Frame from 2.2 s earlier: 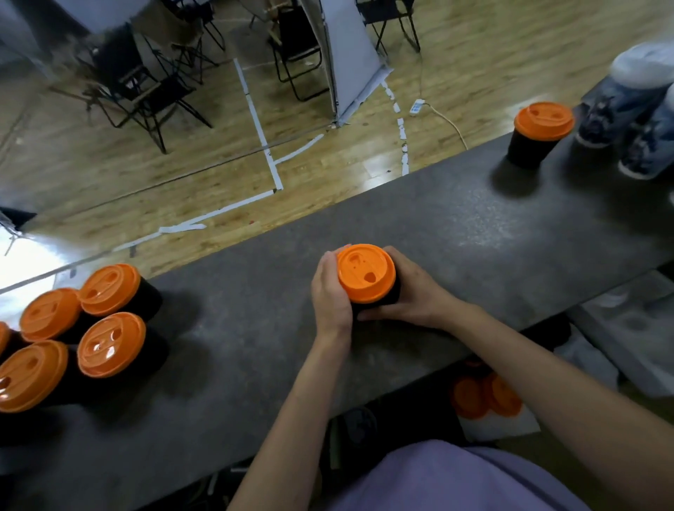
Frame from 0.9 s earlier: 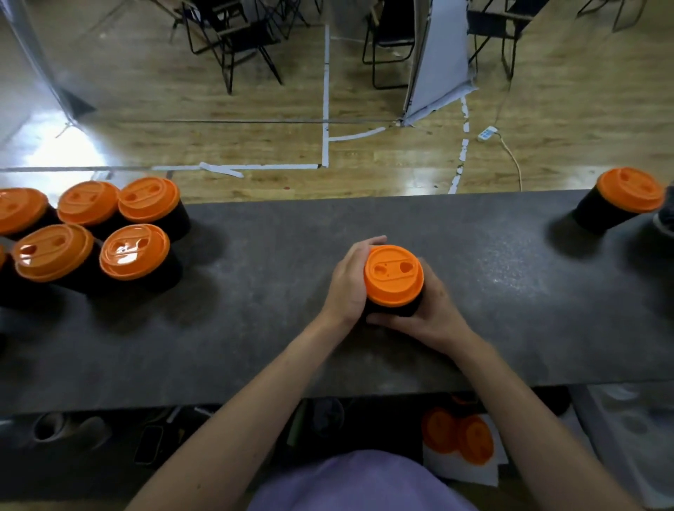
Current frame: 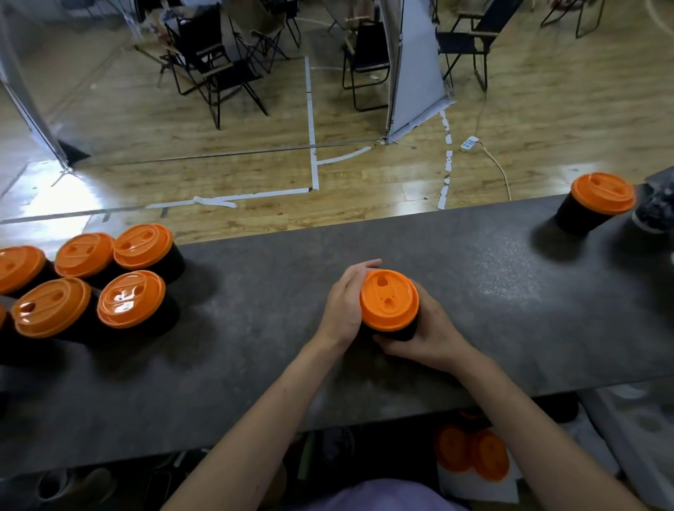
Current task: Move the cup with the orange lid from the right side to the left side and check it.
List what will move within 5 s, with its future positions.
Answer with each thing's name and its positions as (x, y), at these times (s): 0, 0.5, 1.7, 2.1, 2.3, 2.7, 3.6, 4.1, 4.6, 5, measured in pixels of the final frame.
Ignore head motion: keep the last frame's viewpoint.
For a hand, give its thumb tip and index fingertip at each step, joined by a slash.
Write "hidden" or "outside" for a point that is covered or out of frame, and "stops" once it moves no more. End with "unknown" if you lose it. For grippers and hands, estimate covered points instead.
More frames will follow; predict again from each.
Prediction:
black paper cup with orange lid: (390, 305) (389, 304) (393, 306) (392, 304) (395, 303) (392, 287) (350, 118) (430, 89) outside outside
left hand: (362, 267)/(381, 265) (360, 271)/(381, 272) (362, 272)/(381, 270) (361, 274)/(383, 272) (364, 271)/(385, 268) (354, 262)/(373, 256) (375, 121)/(340, 35) (466, 151)/(429, 11) outside outside
right hand: (374, 337)/(385, 278) (368, 339)/(386, 277) (378, 335)/(386, 277) (376, 337)/(390, 274) (371, 336)/(387, 275) (378, 316)/(390, 274) (394, 92)/(314, 142) (473, 60)/(388, 129) outside/(428, 0) outside

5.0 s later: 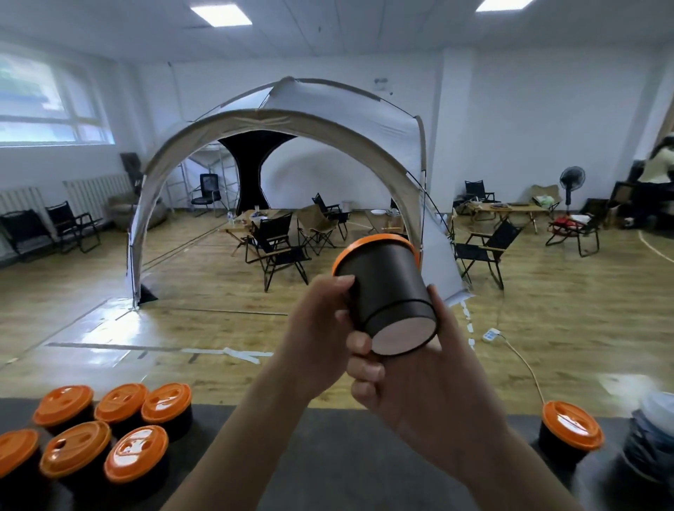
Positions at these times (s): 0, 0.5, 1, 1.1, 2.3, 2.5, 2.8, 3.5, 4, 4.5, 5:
black paper cup with orange lid: (384, 294) (403, 297) (405, 303) (410, 299) (415, 306) (413, 309) (420, 304) (416, 311) (403, 326) (393, 336) (341, 418)
left hand: (376, 277)/(371, 322) (406, 290)/(393, 259) (396, 287)/(390, 269) (397, 273)/(400, 270) (420, 314)/(411, 301) (390, 297)/(402, 270) (394, 281)/(405, 276) (392, 291)/(403, 287) (394, 292)/(393, 292) (395, 313)/(391, 286) (299, 373)/(356, 373)
right hand: (412, 277)/(325, 312) (417, 288)/(370, 315) (412, 304)/(364, 335) (425, 287)/(360, 340) (440, 288)/(366, 315) (429, 301)/(375, 329) (438, 301)/(380, 330) (448, 304)/(362, 344) (436, 316)/(354, 365) (386, 351)/(385, 342) (324, 422)/(339, 351)

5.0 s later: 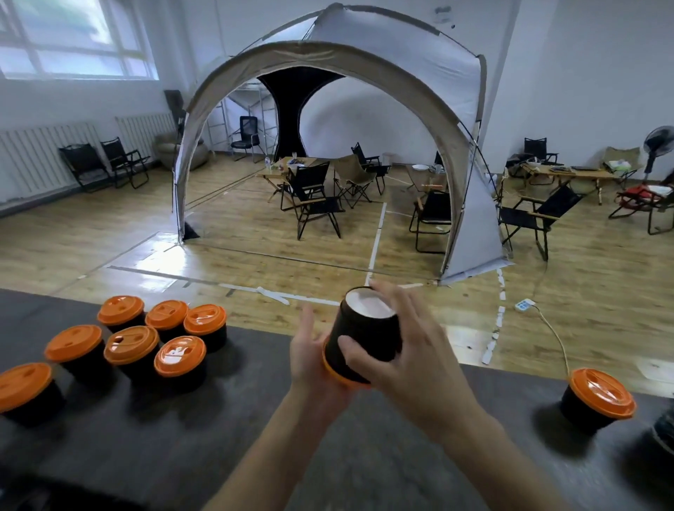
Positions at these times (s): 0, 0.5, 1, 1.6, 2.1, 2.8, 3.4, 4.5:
black paper cup with orange lid: (363, 337) (253, 340) (69, 444) (49, 404) (84, 399) hidden hidden hidden
black paper cup with orange lid and white lettering: (595, 400) (595, 400) (595, 400) (595, 400) (595, 400) (612, 398) (520, 451) (501, 454)
left hand: (325, 301)/(381, 309) (241, 321)/(283, 321) (141, 453)/(76, 420) (103, 430)/(32, 416) (294, 420)/(290, 402) (642, 432)/(613, 367) (568, 483)/(526, 410) (474, 417)/(498, 434)
right hand: (346, 342)/(368, 280) (276, 376)/(318, 320) (118, 475)/(127, 425) (114, 427)/(117, 393) (322, 405)/(328, 375) (655, 449)/(658, 416) (501, 487)/(519, 429) (482, 481)/(502, 437)

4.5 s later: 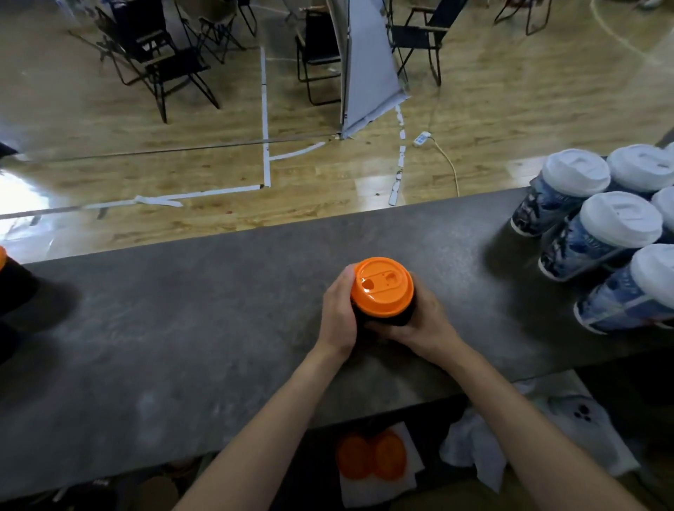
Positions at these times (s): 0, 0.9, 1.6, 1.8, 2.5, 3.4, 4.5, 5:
black paper cup with orange lid and white lettering: (382, 292) (401, 288) (405, 290) (404, 291) (407, 290) (410, 291) (417, 287) (419, 290)
left hand: (350, 269)/(377, 275) (354, 268)/(373, 268) (353, 269)/(373, 262) (353, 267)/(372, 263) (355, 269)/(375, 263) (355, 272)/(377, 266) (361, 267)/(374, 248) (365, 266)/(378, 242)
right hand: (364, 325)/(382, 276) (376, 329)/(387, 273) (367, 332)/(387, 271) (378, 332)/(385, 271) (376, 333)/(392, 270) (370, 332)/(390, 267) (374, 326)/(391, 270) (376, 329)/(391, 268)

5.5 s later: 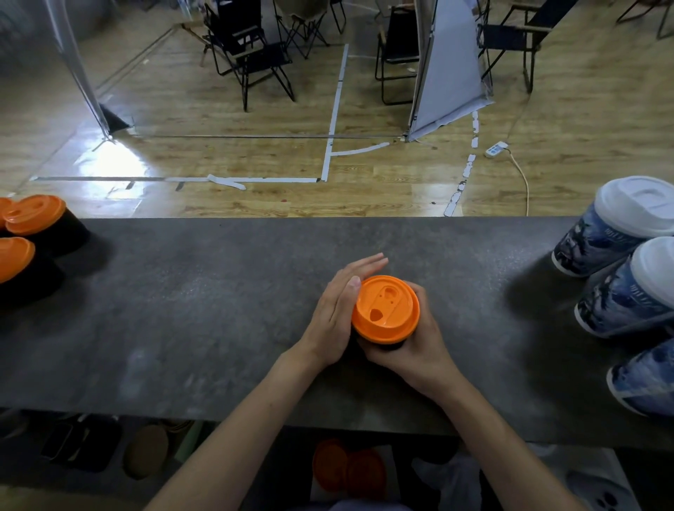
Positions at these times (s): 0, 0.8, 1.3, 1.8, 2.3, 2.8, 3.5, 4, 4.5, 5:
black paper cup with orange lid and white lettering: (385, 313) (386, 314) (387, 312) (392, 293) (399, 178) (413, 66) (385, 62) (420, 83) (405, 109) (401, 100)
left hand: (355, 274)/(379, 260) (358, 274)/(392, 270) (362, 268)/(396, 271) (359, 246)/(393, 254) (366, 144)/(382, 123) (337, 66)/(349, 39) (343, 45)/(349, 14) (380, 55)/(383, 51) (385, 33)/(423, 83) (351, 51)/(430, 68)
right hand: (360, 345)/(389, 287) (355, 348)/(387, 279) (355, 345)/(390, 283) (364, 314)/(382, 281) (399, 156)/(358, 189) (397, 98)/(460, 45) (363, 142)/(471, 23) (385, 156)/(492, 39) (358, 171)/(444, 56) (354, 196)/(462, 72)

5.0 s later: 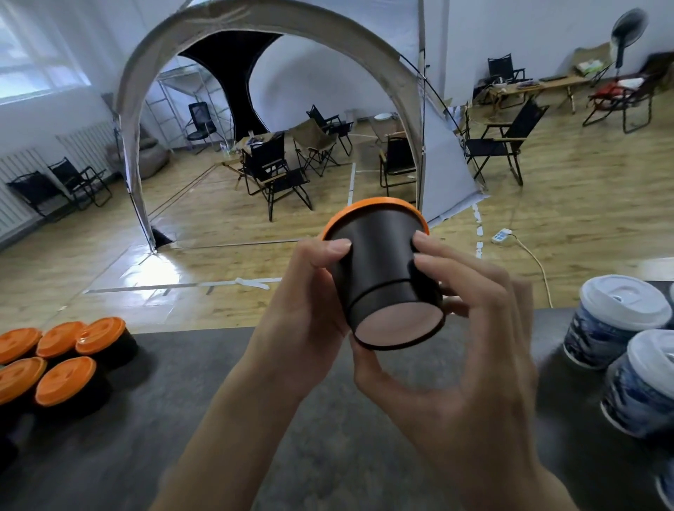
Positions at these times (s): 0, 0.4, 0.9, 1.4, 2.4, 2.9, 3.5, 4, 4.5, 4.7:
black paper cup with orange lid and white lettering: (383, 273) (378, 274) (363, 294) (381, 286) (361, 324) (352, 350) (249, 375) outside outside outside
left hand: (349, 252)/(401, 245) (356, 263)/(400, 255) (331, 268)/(390, 259) (364, 270)/(361, 233) (335, 307)/(381, 307) (273, 292)/(310, 288) (265, 388)/(229, 336) (16, 477)/outside outside (17, 504)/outside
right hand: (359, 333)/(415, 263) (378, 331)/(388, 264) (344, 344)/(363, 290) (400, 294)/(380, 292) (332, 330)/(349, 265) (341, 392)/(374, 332) (251, 418)/(269, 358) (14, 509)/(36, 453) (1, 494)/(37, 428) (77, 459)/(91, 416)

